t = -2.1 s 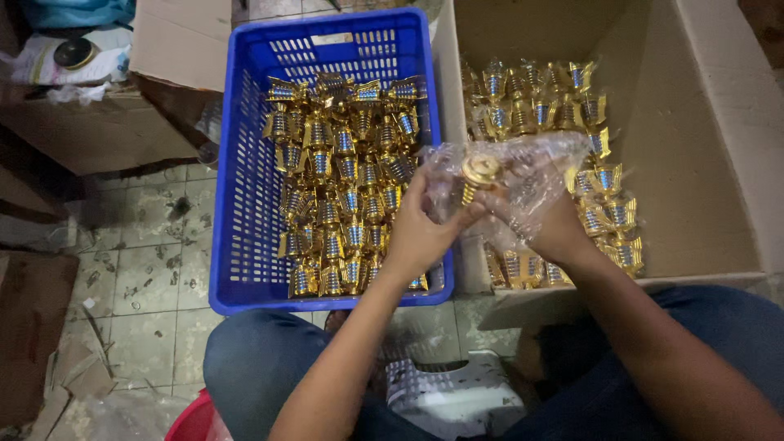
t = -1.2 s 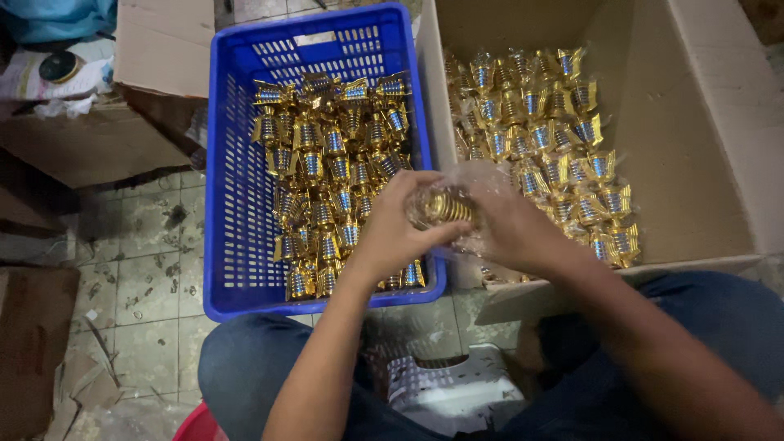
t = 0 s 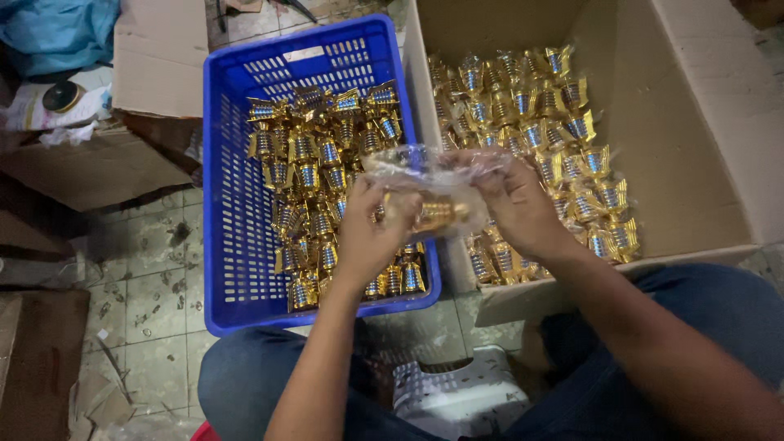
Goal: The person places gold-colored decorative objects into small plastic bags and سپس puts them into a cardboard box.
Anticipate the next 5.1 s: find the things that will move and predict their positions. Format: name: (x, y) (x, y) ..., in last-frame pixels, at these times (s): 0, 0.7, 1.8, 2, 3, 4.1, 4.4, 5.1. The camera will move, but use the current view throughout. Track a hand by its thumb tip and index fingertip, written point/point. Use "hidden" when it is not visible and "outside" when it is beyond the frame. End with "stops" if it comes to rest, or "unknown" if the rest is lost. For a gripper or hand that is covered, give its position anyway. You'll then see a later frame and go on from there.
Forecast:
gold ribbed ornament: (429, 213) (430, 230) (447, 258) (453, 267) (421, 239) (437, 239) (435, 228) (436, 230)
small clear plastic bag: (431, 186) (428, 208) (433, 250) (436, 262) (421, 230) (436, 229) stops
left hand: (422, 200)/(410, 182) (372, 182)/(402, 183) (448, 246)/(441, 211) (447, 236)/(428, 226) (426, 217)/(409, 234) (426, 198)/(414, 213) (419, 195)/(409, 212) (402, 194)/(389, 210)
right hand: (484, 165)/(461, 187) (482, 158)/(478, 174) (449, 228)/(436, 206) (447, 235)/(433, 224) (434, 216)/(415, 201) (441, 227)/(439, 195) (438, 203)/(435, 199) (463, 186)/(468, 184)

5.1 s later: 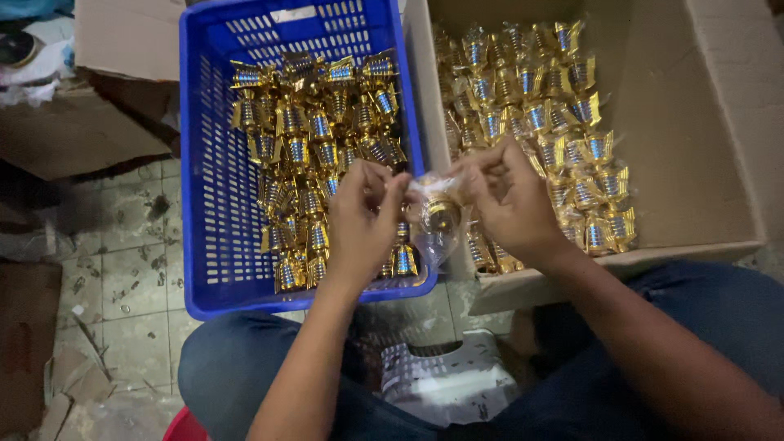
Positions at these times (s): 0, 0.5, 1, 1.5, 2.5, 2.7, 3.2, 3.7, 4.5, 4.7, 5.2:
gold ribbed ornament: (440, 218) (428, 222) (446, 233) (442, 224) (514, 92) (509, 129) (483, 156) (488, 160) hidden hidden hidden
small clear plastic bag: (437, 218) (426, 220) (443, 234) (439, 227) (514, 87) (509, 125) (483, 154) (488, 157) hidden hidden hidden
gold ribbed ornament: (381, 149) (381, 149) (381, 149) (381, 149) (381, 149) (381, 149) (381, 149) (374, 137) (363, 116) (360, 110) (489, 114)
left hand: (405, 178)/(390, 195) (389, 172)/(382, 190) (414, 191)/(400, 205) (402, 177)/(389, 191) (437, 203)/(436, 195) (417, 199)/(417, 186) (406, 195)/(405, 181) (347, 171)/(355, 156) (275, 143)/(258, 122) (250, 135)/(253, 114) (141, 383)/(156, 399)
right hand: (471, 172)/(477, 170) (449, 204)/(434, 179) (472, 222)/(462, 210) (484, 215)/(477, 214) (500, 111)/(511, 120) (499, 133)/(519, 126) (469, 166)/(482, 142) (489, 153)/(497, 137) (284, 98)/(284, 93) (291, 88)/(297, 85) (557, 85)/(557, 73)

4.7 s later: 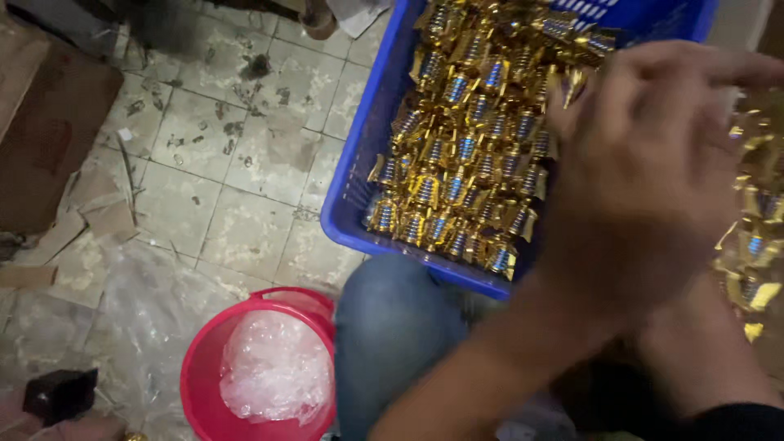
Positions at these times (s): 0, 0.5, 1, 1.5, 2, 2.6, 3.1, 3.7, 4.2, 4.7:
gold ribbed ornament: (571, 88) (725, 173) outside outside (646, 319) (622, 286) (653, 293) (686, 279) (735, 268) hidden
small clear plastic bag: hidden hidden hidden (191, 344) (661, 348) (670, 275) (692, 283) (756, 247) (712, 229) (708, 247)
left hand: (717, 108)/(758, 81) (248, 290)/(247, 310) (282, 366)/(278, 366) (191, 355)/(186, 362) (672, 336)/(640, 321) (674, 284)/(733, 252) (692, 256)/(717, 261) (722, 271)/(705, 234) (704, 189)/(666, 180) (669, 246)/(684, 277)
right hand: (567, 27)/(563, 27) outside outside outside (748, 434)/(743, 339) (660, 311)/(686, 308) (714, 306)/(714, 301) outside/(771, 286) outside (763, 275)/(774, 289)

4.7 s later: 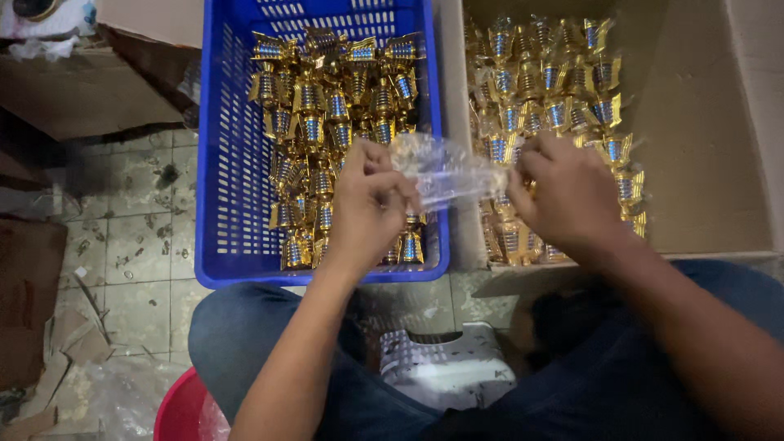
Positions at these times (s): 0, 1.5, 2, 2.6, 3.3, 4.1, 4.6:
gold ribbed ornament: hidden (469, 223) hidden hidden (404, 222) (436, 204) (409, 176)
small clear plastic bag: (447, 174) (444, 210) (443, 224) (455, 212) (427, 217) (436, 176) (447, 171)
left hand: (406, 186)/(416, 204) (435, 241)/(460, 178) (443, 256)/(472, 189) (436, 250)/(476, 183) (384, 222)/(440, 174) (416, 258)/(399, 164) (437, 176)/(410, 146)
right hand: (513, 176)/(531, 183) (493, 253)/(459, 193) (462, 232)/(458, 211) (465, 220)/(461, 213) (475, 254)/(480, 232) (494, 184)/(511, 191) (520, 183)/(524, 169)

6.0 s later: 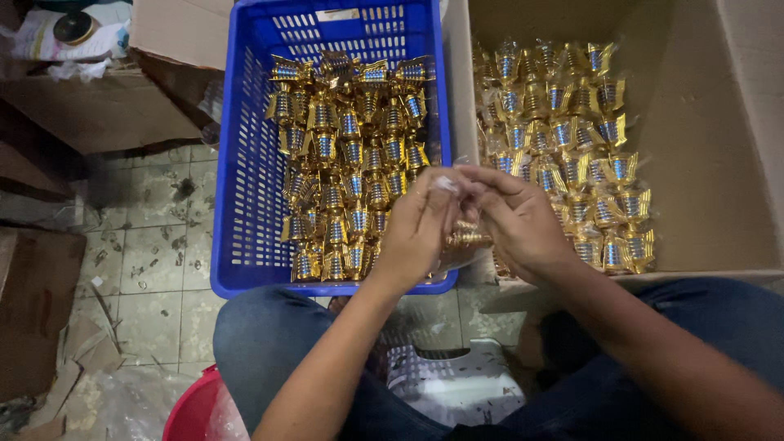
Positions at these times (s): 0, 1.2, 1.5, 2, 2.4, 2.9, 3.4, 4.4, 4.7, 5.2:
gold ribbed ornament: (463, 238) (471, 267) (464, 235) (461, 241) (465, 222) (457, 227) (461, 192) (523, 103) (503, 129) (499, 133)
small clear plastic bag: (458, 223) (464, 255) (462, 214) (452, 243) (457, 226) (449, 231) (453, 190) (524, 98) (503, 127) (497, 130)
left hand: (442, 187)/(470, 192) (471, 239)/(448, 237) (456, 205)/(440, 227) (450, 201)/(435, 220) (458, 203)/(449, 203) (454, 183)/(453, 186) (402, 158)/(401, 163) (435, 206)/(438, 200) (433, 203)/(435, 200) (429, 200)/(428, 198)
right hand: (470, 193)/(460, 170) (471, 214)/(466, 216) (471, 181)/(481, 165) (447, 228)/(435, 205) (480, 195)/(468, 178) (468, 201)/(464, 196) (490, 210)/(477, 162) (519, 109)/(539, 102) (501, 124)/(521, 116) (506, 137)/(510, 139)

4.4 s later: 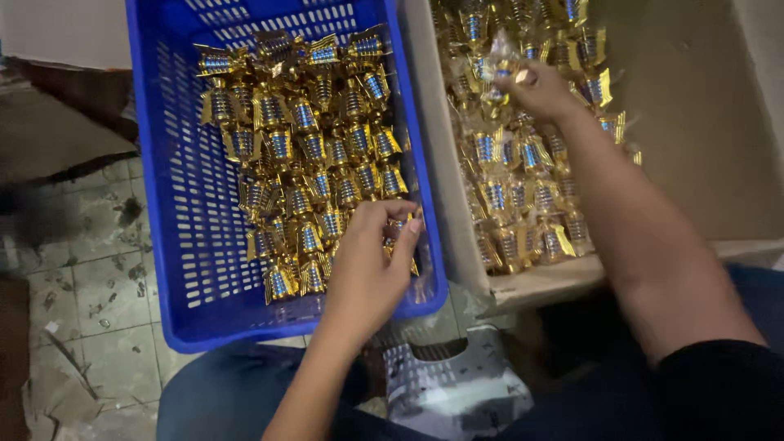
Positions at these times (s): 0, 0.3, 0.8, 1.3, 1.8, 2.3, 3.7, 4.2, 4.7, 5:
gold ribbed ornament: (500, 71) (480, 103) (475, 107) (475, 108) (467, 100) (469, 108) hidden hidden hidden hidden
small clear plastic bag: (500, 65) (478, 100) (472, 103) (474, 106) (466, 99) (469, 105) hidden hidden hidden hidden
gold ribbed ornament: (279, 145) (279, 145) (279, 145) (279, 145) (279, 145) (279, 145) (279, 145) (281, 145) (305, 140) (295, 127)
left hand: (414, 224)/(416, 214) (411, 221)/(413, 213) (406, 222)/(405, 214) (406, 220)/(404, 211) (403, 222)/(406, 214) (404, 222)/(403, 214) outside outside outside outside
right hand: (496, 79)/(517, 66) (477, 98)/(498, 84) (483, 110)/(487, 111) (486, 122)/(499, 84) (462, 114)/(456, 88) (476, 109)/(483, 75) (327, 197)/(327, 184) (275, 160)/(291, 118) (320, 135)/(329, 116) (279, 77)/(266, 92)

